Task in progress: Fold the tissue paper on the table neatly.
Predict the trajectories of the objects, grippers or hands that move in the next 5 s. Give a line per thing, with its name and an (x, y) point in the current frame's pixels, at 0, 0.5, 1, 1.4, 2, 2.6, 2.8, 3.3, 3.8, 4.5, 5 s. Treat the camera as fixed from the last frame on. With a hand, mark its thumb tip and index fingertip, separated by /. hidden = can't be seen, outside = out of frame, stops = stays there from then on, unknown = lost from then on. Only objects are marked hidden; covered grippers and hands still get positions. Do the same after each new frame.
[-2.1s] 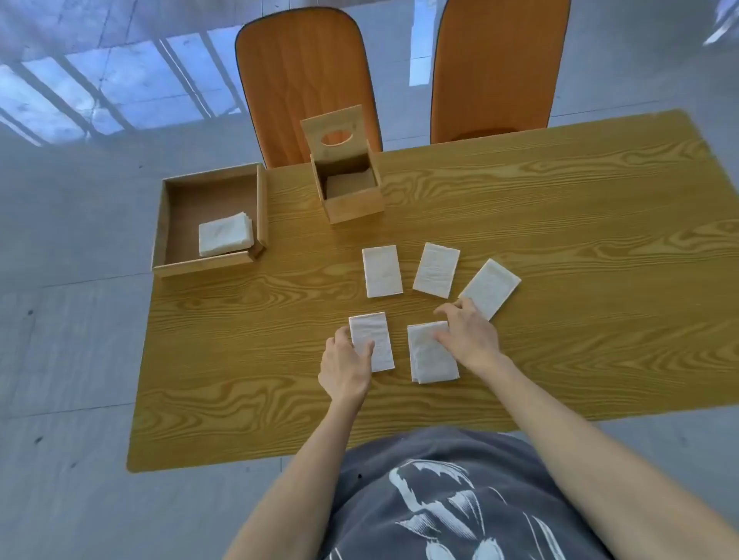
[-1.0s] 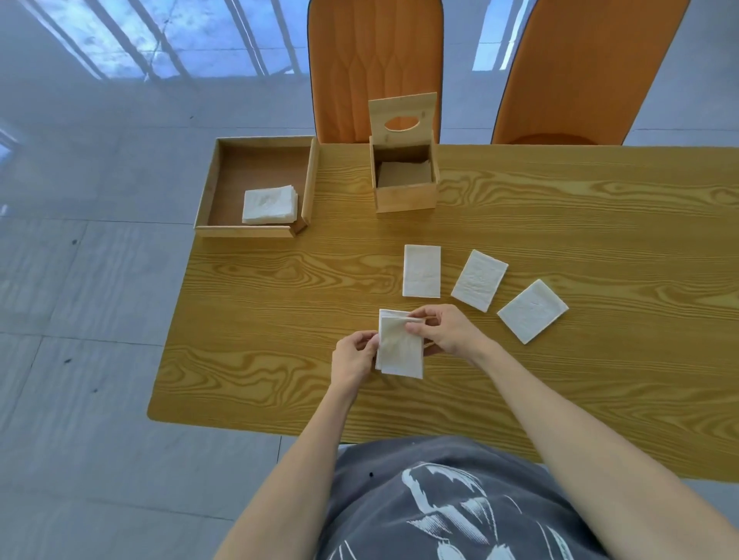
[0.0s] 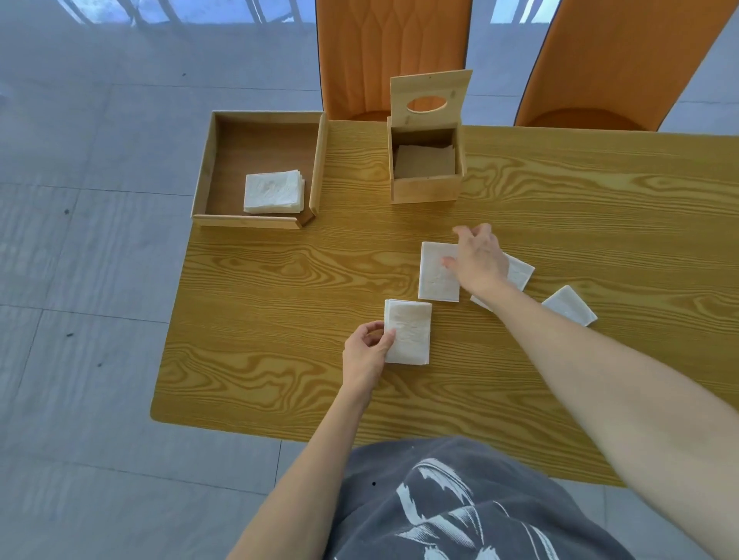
folded white tissue (pile base): (402, 333) (403, 333) (403, 338) (403, 334) (400, 335) (404, 336) (410, 329) (421, 326) (420, 326) (408, 325) (414, 328)
folded white tissue: (439, 271) (439, 274) (431, 304) (407, 331) (406, 330) (404, 336) (410, 329) (421, 325) (421, 325) hidden hidden
folded white tissue: (513, 275) (513, 275) (513, 275) (513, 275) (513, 275) (513, 275) (513, 275) (499, 287) (485, 295) (425, 327) (428, 324)
left hand: (394, 329)/(387, 326) (396, 329)/(389, 325) (389, 332)/(387, 327) (386, 331)/(389, 330) (392, 324)/(389, 326) (397, 331)/(387, 326) (404, 328)/(394, 320) (409, 322)/(403, 316) (406, 322)/(406, 317) (404, 320)/(407, 317) (414, 329)/(407, 318)
right hand: (446, 256)/(460, 230) (450, 256)/(455, 247) (439, 288)/(437, 286) (410, 316)/(413, 317) (410, 313)/(414, 308) (414, 311)/(425, 294) (475, 275)/(479, 265) (511, 268)/(527, 257) (495, 277)/(491, 270) (426, 304)/(422, 300) (426, 301)/(431, 287)

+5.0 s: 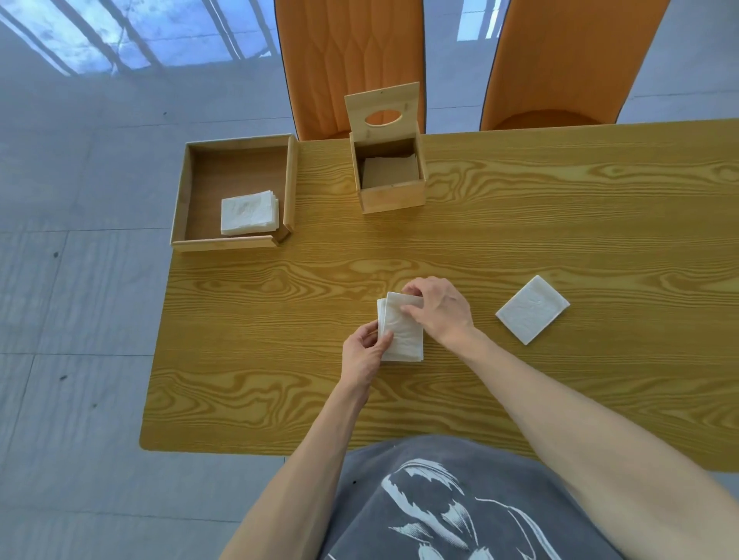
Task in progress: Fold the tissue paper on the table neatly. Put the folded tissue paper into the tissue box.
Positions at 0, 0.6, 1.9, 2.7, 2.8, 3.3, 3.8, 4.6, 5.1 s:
folded white tissue (pile base): (393, 331) (398, 328) (396, 331) (403, 300) (403, 299) (401, 310) (400, 307) (403, 211) (389, 173)
folded white tissue: (532, 309) (531, 314) (408, 328) hidden hidden hidden hidden hidden hidden
left hand: (393, 332)/(386, 323) (396, 330)/(385, 321) (388, 327)/(391, 324) (402, 318)/(396, 307) (403, 321)/(389, 302) (388, 325)/(386, 296) (399, 321)/(368, 275) (378, 216)/(375, 200) (367, 176)/(364, 160)
right hand: (403, 304)/(406, 290) (538, 297)/(558, 281) (411, 302)/(409, 300) (407, 317)/(410, 310) (414, 310)/(420, 311) (419, 315)/(410, 302) (422, 311)/(411, 296) (424, 207)/(419, 191) (413, 157)/(405, 147)

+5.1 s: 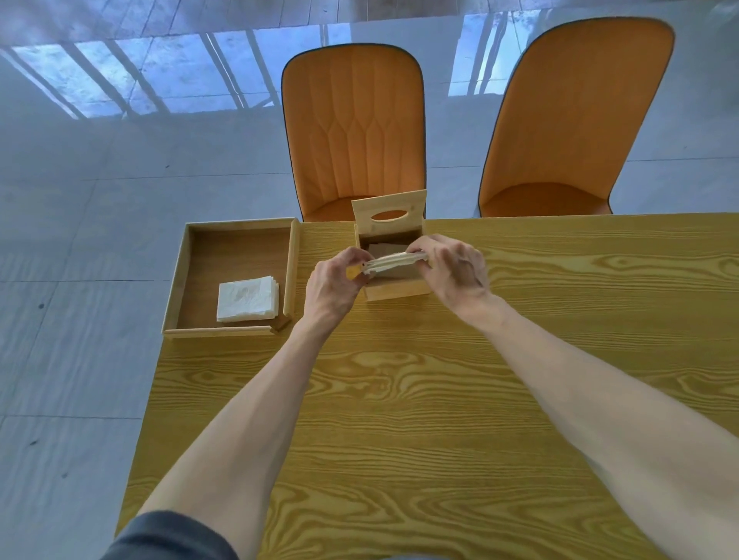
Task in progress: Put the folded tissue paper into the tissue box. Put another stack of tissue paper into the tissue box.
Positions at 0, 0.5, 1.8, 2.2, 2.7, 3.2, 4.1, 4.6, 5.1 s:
thick stack of white tissues: (247, 299) (247, 299) (247, 299) (244, 295) (245, 297) (244, 302) (279, 281) (375, 267) (395, 251)
left hand: (372, 274)/(370, 259) (372, 255)/(367, 257) (255, 278)/(247, 274) (226, 287)/(205, 282) (231, 292)/(212, 290) (239, 301)/(237, 298) (268, 288)/(274, 280) (357, 266)/(352, 260) (369, 241)/(366, 248)
right hand: (420, 258)/(412, 248) (409, 249)/(411, 249) (333, 257)/(332, 246) (235, 297)/(272, 270) (236, 296)/(269, 280) (254, 294)/(278, 286) (305, 275)/(298, 267) (403, 265)/(411, 249) (418, 239)/(428, 232)

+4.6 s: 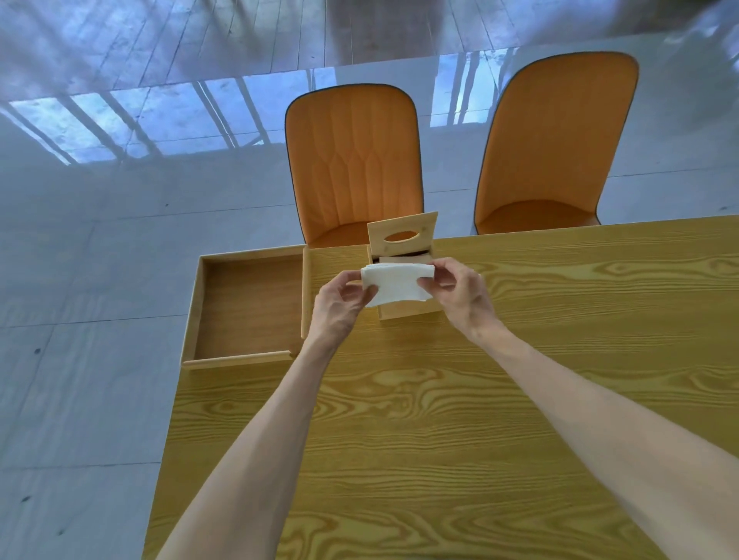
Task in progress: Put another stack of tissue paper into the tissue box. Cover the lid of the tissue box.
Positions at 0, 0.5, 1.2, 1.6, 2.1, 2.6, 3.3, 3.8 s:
thick stack of white tissues: (397, 283) (412, 268) stops
wooden tissue box lid with oval hole: (402, 234) (402, 234) (402, 234) (402, 234) (404, 235) (408, 247) (408, 267) (407, 272)
left hand: (378, 283)/(371, 279) (384, 261)/(381, 268) (376, 260)/(370, 263) (356, 217)/(367, 234) (372, 225)/(367, 252) (379, 257)/(373, 269) (384, 297)/(372, 290) (385, 302)/(370, 289)
right hand: (421, 281)/(427, 265) (431, 255)/(439, 249) (432, 248)/(444, 247) (452, 190)/(444, 223) (438, 206)/(437, 232) (442, 239)/(441, 251) (439, 282)/(444, 272) (436, 290)/(444, 276)

